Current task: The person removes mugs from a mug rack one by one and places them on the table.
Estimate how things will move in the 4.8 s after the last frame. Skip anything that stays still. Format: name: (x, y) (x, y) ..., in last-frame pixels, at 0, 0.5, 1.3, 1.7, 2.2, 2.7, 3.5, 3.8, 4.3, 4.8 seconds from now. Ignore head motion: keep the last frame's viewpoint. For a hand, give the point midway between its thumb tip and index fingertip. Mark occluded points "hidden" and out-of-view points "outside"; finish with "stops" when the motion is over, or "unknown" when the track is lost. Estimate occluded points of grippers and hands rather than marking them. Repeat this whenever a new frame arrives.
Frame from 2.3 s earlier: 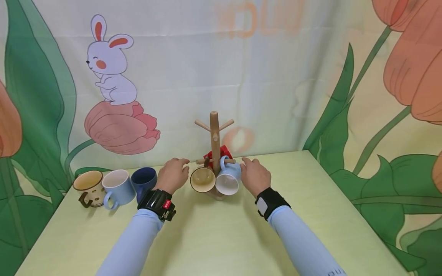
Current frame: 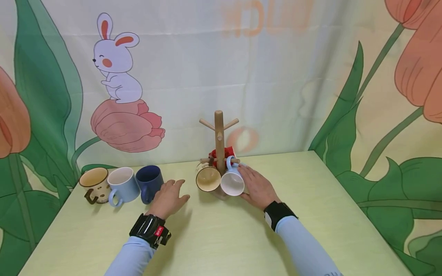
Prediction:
light blue mug: (233, 180) (232, 180) (242, 176) (249, 181) (242, 194) (231, 208) (224, 222) (225, 222) (222, 222) (212, 214)
left hand: (185, 183) (185, 182) (184, 183) (184, 182) (188, 180) (203, 187) (209, 213) (207, 213) (203, 215) (195, 210)
right hand: (232, 178) (231, 178) (237, 170) (245, 173) (239, 180) (228, 190) (220, 200) (221, 201) (224, 200) (237, 189)

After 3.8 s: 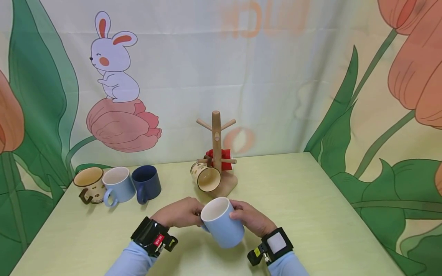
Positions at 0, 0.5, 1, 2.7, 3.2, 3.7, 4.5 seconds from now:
light blue mug: (222, 222) (218, 222) (208, 214) (101, 211) (93, 215) (86, 219) (86, 219)
left hand: (203, 213) (200, 216) (191, 210) (102, 215) unknown
right hand: (218, 201) (220, 200) (234, 189) (240, 194) stops

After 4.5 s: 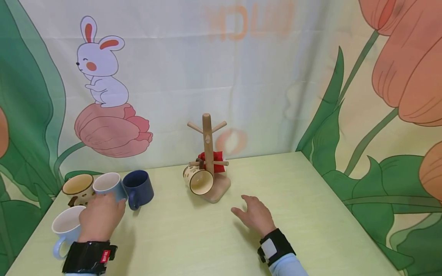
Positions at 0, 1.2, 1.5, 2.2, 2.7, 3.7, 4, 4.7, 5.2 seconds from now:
red mug: (217, 160) (217, 160) (217, 160) (217, 160) (217, 160) (199, 160) stops
left hand: (125, 195) (174, 182) (179, 174) (193, 164) (192, 164) (197, 168) (199, 171) (200, 167) (192, 149)
right hand: (231, 196) (226, 188) (224, 184) (219, 164) (220, 164) (220, 156) (220, 154) (221, 154) (201, 170)

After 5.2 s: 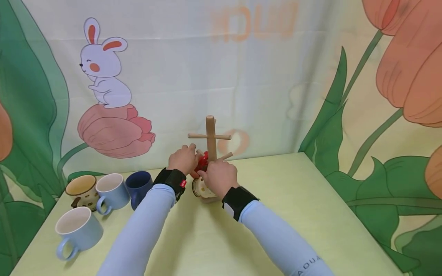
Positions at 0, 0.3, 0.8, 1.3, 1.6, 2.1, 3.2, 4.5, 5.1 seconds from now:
cream patterned mug: (201, 189) (201, 189) (201, 189) (205, 184) (204, 184) (204, 183) (205, 179) (214, 177) (212, 178)
red mug: (202, 163) (202, 162) (202, 161) (197, 170) (197, 172) (196, 174) (196, 176) (192, 175) (192, 175)
left hand: (196, 150) (199, 149) (199, 153) (195, 154) (193, 157) (192, 158) (191, 161) (182, 180) (181, 188)
right hand: (205, 170) (205, 171) (205, 171) (210, 171) (212, 170) (215, 170) (216, 166) (223, 172) (215, 169)

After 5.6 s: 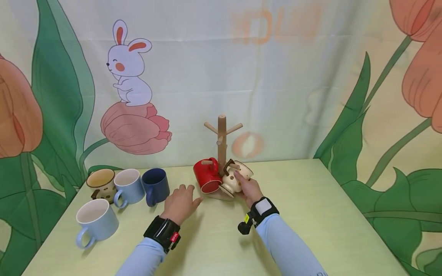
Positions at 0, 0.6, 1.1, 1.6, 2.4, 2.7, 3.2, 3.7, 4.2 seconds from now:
cream patterned mug: (235, 178) (242, 179) (246, 182) (241, 183) (228, 189) (227, 193) (226, 195) (219, 199) (197, 197)
left hand: (196, 190) (197, 192) (199, 190) (206, 186) (216, 193) (214, 197) (213, 198) (207, 198) (189, 198)
right hand: (229, 170) (236, 170) (239, 172) (234, 175) (225, 183) (224, 186) (222, 188) (228, 190) (232, 202)

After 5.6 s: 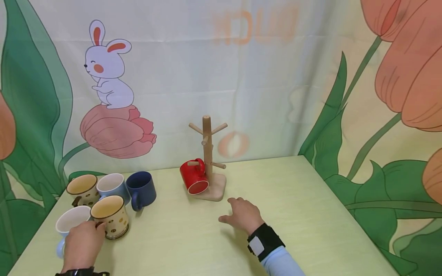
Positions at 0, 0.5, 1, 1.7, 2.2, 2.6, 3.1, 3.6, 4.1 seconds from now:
left hand: (111, 217) (111, 217) (112, 210) (144, 190) (172, 180) (183, 171) (191, 164) stops

